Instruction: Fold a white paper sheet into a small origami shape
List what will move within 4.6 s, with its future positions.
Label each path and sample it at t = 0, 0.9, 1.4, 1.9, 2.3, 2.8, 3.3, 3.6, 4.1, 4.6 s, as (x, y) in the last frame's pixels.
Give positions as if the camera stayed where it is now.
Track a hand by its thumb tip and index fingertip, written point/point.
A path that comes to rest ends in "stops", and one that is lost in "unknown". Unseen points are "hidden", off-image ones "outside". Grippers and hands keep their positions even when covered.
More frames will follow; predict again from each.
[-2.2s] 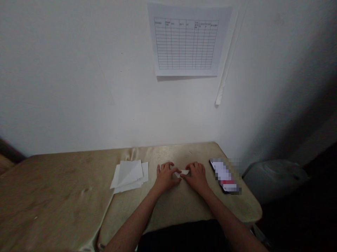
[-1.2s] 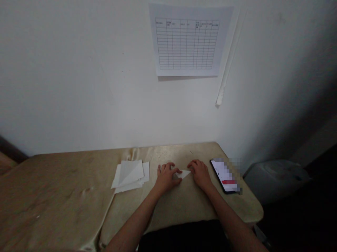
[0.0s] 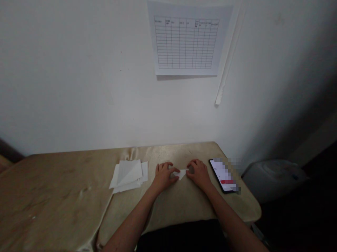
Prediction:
right hand: (188, 171)/(188, 167) (182, 177)/(185, 168) (184, 176)/(186, 169) (187, 172)/(186, 168) (191, 169)/(187, 168) (190, 168)/(188, 167) (187, 172)/(187, 168) (183, 177)/(185, 167) (182, 179)/(186, 168) (184, 177)/(186, 168)

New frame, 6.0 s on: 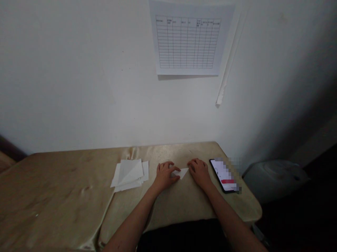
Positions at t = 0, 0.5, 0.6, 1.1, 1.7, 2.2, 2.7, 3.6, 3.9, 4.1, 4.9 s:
small folded white paper: (182, 172) (182, 173) (182, 172) (181, 172) (180, 173) (179, 173) (179, 173) (181, 165) (181, 168) (183, 165) (184, 167)
left hand: (178, 178)/(180, 171) (178, 178)/(179, 171) (178, 178)/(180, 171) (178, 178)/(180, 171) (174, 174)/(177, 170) (170, 171)/(174, 169) (173, 173)/(174, 170) (174, 170)/(172, 164) (180, 174)/(182, 172) (181, 173)/(182, 169) (183, 175)/(182, 172)
right hand: (191, 167)/(188, 165) (187, 173)/(187, 166) (186, 174)/(187, 166) (183, 178)/(185, 166) (184, 177)/(184, 171) (184, 176)/(184, 171) (184, 177)/(184, 169) (187, 169)/(187, 170) (185, 172)/(186, 172) (183, 174)/(183, 173) (185, 172)/(184, 173)

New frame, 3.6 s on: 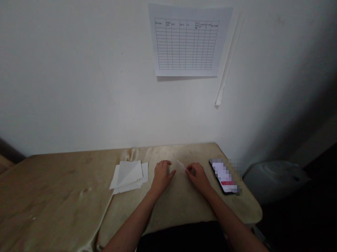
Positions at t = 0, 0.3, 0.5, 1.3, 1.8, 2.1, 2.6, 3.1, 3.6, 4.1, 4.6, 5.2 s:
small folded white paper: (181, 167) (181, 169) (183, 166) (184, 168) (184, 169) (184, 172) (182, 175) stops
left hand: (173, 171)/(172, 165) (179, 175)/(182, 173) (180, 174)/(182, 170) (183, 177)/(182, 173) (183, 176)/(182, 169) (182, 176)/(183, 167) (178, 178)/(182, 170) (174, 179)/(180, 174) (178, 179)/(180, 176) (180, 180)/(181, 172) (181, 180)/(181, 170) (180, 179)/(178, 174)
right hand: (187, 170)/(187, 171) (185, 173)/(186, 173) (182, 175)/(183, 174) (185, 173)/(184, 175) (186, 173)/(188, 168) (187, 173)/(186, 165) (187, 173)/(182, 169) (188, 176)/(181, 176) (187, 178)/(182, 177) (186, 177)/(183, 174) (185, 177)/(181, 173) (184, 177)/(180, 173)

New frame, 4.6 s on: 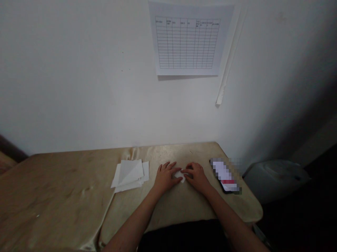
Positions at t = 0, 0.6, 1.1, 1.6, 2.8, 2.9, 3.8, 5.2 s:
left hand: (181, 179)/(181, 169) (181, 178)/(179, 173) (180, 179)/(177, 176) (178, 177)/(176, 179) (179, 178)/(180, 171) stops
right hand: (185, 176)/(181, 172) (185, 176)/(180, 171) (185, 176)/(180, 172) (185, 176)/(181, 171) (186, 175)/(186, 174) (186, 176)/(188, 175) (186, 175)/(181, 169) (186, 176)/(181, 169)

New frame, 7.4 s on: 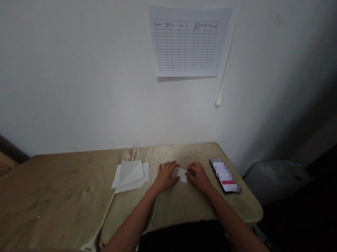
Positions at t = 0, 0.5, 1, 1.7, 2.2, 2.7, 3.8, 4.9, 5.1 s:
left hand: (178, 178)/(179, 167) (177, 176)/(177, 165) (179, 179)/(180, 171) (179, 179)/(181, 169) (179, 176)/(181, 169) (179, 176)/(180, 170) (179, 177)/(181, 169) (177, 179)/(176, 177) (177, 179)/(176, 173)
right hand: (187, 173)/(187, 173) (187, 172)/(188, 171) (189, 175)/(182, 168) (188, 173)/(184, 173) (188, 174)/(182, 170) (187, 174)/(184, 170) (187, 174)/(182, 169) (187, 174)/(190, 175) (187, 174)/(189, 172)

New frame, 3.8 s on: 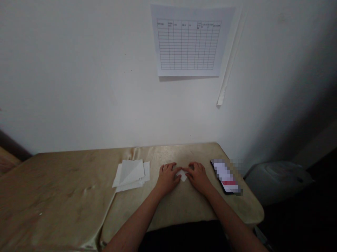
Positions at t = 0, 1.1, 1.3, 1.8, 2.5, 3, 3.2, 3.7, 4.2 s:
left hand: (179, 177)/(182, 169) (178, 179)/(176, 177) (178, 179)/(177, 172) (177, 178)/(180, 172) (182, 182)/(181, 174) stops
right hand: (188, 174)/(183, 168) (188, 174)/(190, 175) (188, 174)/(190, 172) (189, 172)/(188, 172) stops

